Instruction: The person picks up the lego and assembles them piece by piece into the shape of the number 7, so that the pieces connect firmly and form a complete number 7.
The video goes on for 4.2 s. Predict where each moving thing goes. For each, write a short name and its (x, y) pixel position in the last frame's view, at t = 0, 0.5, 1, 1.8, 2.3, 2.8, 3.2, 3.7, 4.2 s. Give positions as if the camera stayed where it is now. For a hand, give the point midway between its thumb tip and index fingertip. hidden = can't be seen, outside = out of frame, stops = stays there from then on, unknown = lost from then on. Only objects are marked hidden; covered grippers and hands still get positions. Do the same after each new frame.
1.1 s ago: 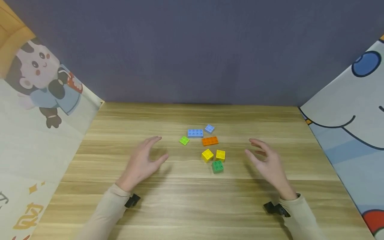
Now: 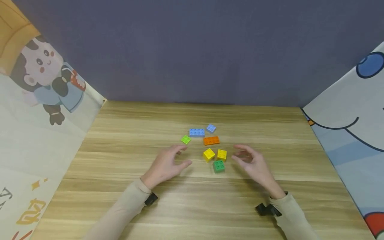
yellow square lego brick: (222, 155) (222, 155) (222, 155) (222, 154) (223, 153) (222, 150) (220, 149) (215, 150) (212, 152)
left hand: (191, 155) (203, 156) (208, 155) stops
right hand: (236, 153) (229, 155) (227, 156) (226, 157) (228, 155) (227, 151) (225, 150) (219, 151) (216, 152)

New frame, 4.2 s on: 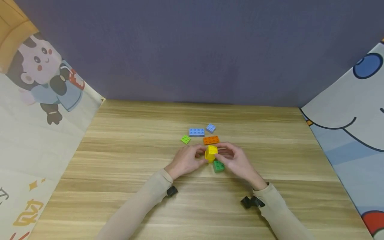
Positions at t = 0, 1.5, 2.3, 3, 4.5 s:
dark green square lego brick: (219, 167) (219, 167) (219, 167) (219, 166) (209, 163)
left hand: (210, 156) (209, 157) (218, 169) (218, 169) (211, 163)

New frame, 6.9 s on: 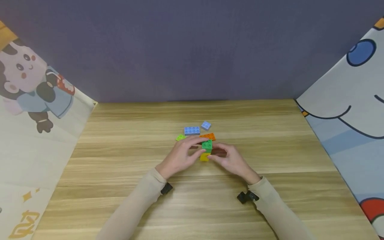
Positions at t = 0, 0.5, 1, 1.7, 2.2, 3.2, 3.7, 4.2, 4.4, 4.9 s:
left hand: (209, 146) (209, 146) (209, 146) (210, 148) (204, 150) (205, 140) (206, 140) (209, 138) stops
right hand: (209, 153) (209, 153) (214, 145) (211, 146) stops

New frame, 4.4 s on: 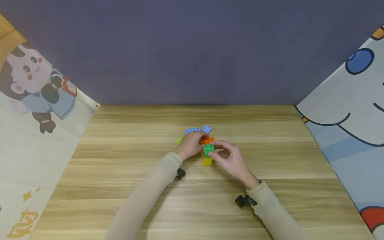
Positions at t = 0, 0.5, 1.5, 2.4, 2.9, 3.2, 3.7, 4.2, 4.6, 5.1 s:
orange rectangular lego plate: (207, 141) (205, 140) (199, 141) (198, 139) (199, 143) (201, 145) (205, 147) stops
left hand: (209, 141) (208, 140) (202, 142) (199, 143) (201, 146) (204, 148) (207, 151) stops

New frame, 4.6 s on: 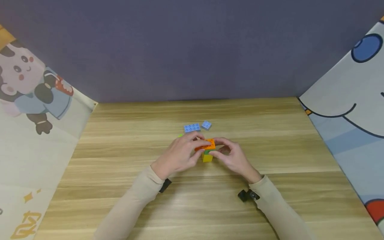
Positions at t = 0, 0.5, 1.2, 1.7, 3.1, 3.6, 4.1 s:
left hand: (208, 149) (208, 148) (209, 149) (204, 146) (184, 140) stops

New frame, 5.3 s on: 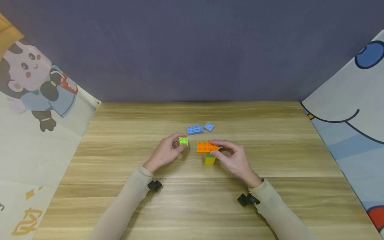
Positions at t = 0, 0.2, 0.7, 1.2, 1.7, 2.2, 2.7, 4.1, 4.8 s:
lime green square lego plate: (184, 141) (184, 143) (188, 145) (187, 147) (189, 148) stops
left hand: (188, 142) (189, 144) (193, 146) (193, 149) (195, 150) (198, 150) (199, 150) stops
right hand: (213, 149) (213, 149) (213, 149) (213, 149) (213, 149) (213, 149) (213, 149) (213, 148) (212, 136)

